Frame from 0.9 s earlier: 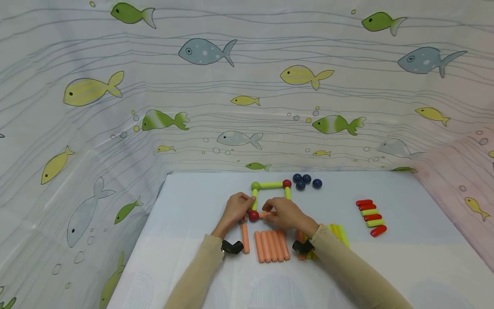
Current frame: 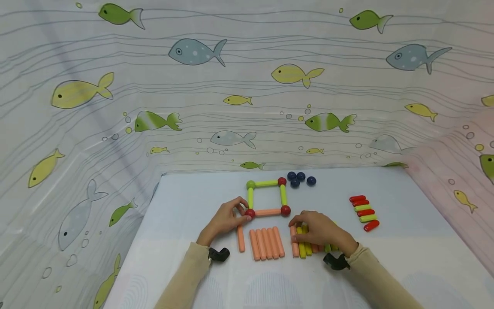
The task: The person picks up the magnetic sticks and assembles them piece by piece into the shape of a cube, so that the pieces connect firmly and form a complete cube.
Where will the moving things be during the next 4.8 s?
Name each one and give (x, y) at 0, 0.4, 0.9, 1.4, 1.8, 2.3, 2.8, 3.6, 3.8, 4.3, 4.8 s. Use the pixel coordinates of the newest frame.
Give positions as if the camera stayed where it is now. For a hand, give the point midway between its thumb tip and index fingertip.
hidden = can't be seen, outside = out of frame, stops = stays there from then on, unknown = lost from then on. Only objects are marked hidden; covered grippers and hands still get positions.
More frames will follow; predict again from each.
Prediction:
long pink magnetic stick: (295, 241) (294, 240) (287, 213) (270, 198) (262, 201) stops
right hand: (287, 235) (288, 231) (288, 204) (273, 191) (265, 194) (262, 194) (262, 195) (328, 183) (343, 186) (357, 195) (354, 196)

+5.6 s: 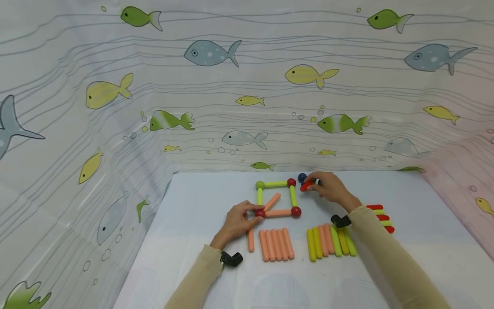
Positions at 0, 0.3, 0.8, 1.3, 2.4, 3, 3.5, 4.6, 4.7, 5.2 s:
short red magnetic stick: (307, 185) (292, 183) (286, 188) (284, 188) (286, 178) (288, 180) (287, 186) (283, 189) stops
right hand: (303, 187) (289, 185) (281, 188) (280, 190) (282, 179) (281, 180) (281, 188) (278, 191) (278, 191) (278, 195)

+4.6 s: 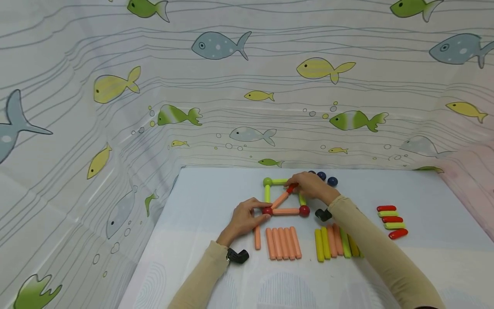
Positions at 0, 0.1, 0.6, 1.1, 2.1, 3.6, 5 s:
long yellow magnetic stick: (320, 245) (320, 245) (320, 245) (320, 245) (321, 248) (267, 202) (266, 201)
right hand: (286, 189) (286, 189) (286, 193) (287, 192) (314, 241) (262, 199) (311, 184)

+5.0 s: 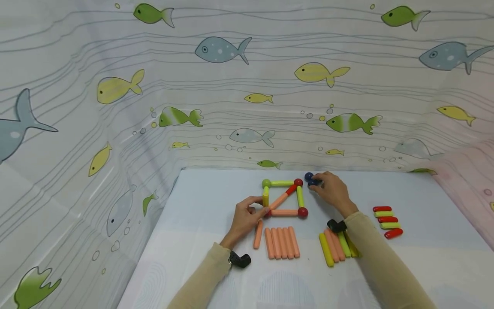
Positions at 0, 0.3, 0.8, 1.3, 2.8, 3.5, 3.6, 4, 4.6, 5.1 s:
dark blue magnetic ball: (313, 182) (312, 183) (282, 180) (265, 190) stops
long pink magnetic stick: (294, 242) (294, 242) (294, 242) (294, 242) (300, 220) (281, 188) stops
left hand: (264, 206) (265, 204) (264, 200) (263, 199) (264, 191) (266, 191) stops
right hand: (308, 184) (307, 186) (280, 180) (261, 191) (298, 222) (282, 187) (283, 188) (298, 199) (318, 236) (329, 184)

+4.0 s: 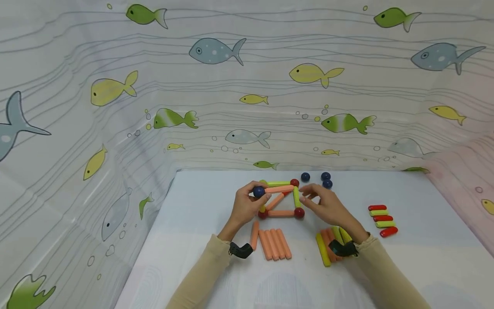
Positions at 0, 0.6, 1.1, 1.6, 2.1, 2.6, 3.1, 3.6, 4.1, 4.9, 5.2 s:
dark blue magnetic ball: (327, 184) (327, 184) (331, 182) (306, 183) (302, 189) stops
long yellow magnetic stick: (323, 250) (323, 250) (323, 250) (323, 250) (323, 250) (323, 250) (323, 250) (323, 248) (314, 222) (301, 201) (302, 201)
right hand: (295, 199) (314, 235) (324, 183) (301, 185) (296, 192) (296, 190) (314, 203) (315, 242) (306, 217) (298, 198) (299, 197)

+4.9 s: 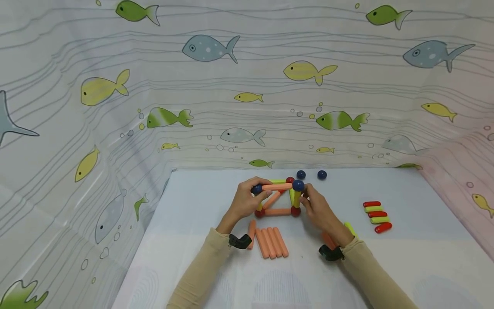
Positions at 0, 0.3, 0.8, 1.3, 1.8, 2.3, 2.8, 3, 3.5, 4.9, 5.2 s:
short red magnetic stick: (372, 203) (372, 203) (372, 203) (371, 204) (363, 192) (362, 196) (353, 188) (314, 197) (269, 197) stops
left hand: (268, 190) (268, 188) (262, 188) (262, 190) (260, 189) (261, 191) (259, 190) (258, 190) (258, 191) (263, 192) (262, 192)
right hand: (294, 196) (295, 196) (308, 195) (372, 205) (370, 203) (362, 199) (349, 195) (314, 201) (266, 204) (291, 203) (308, 209)

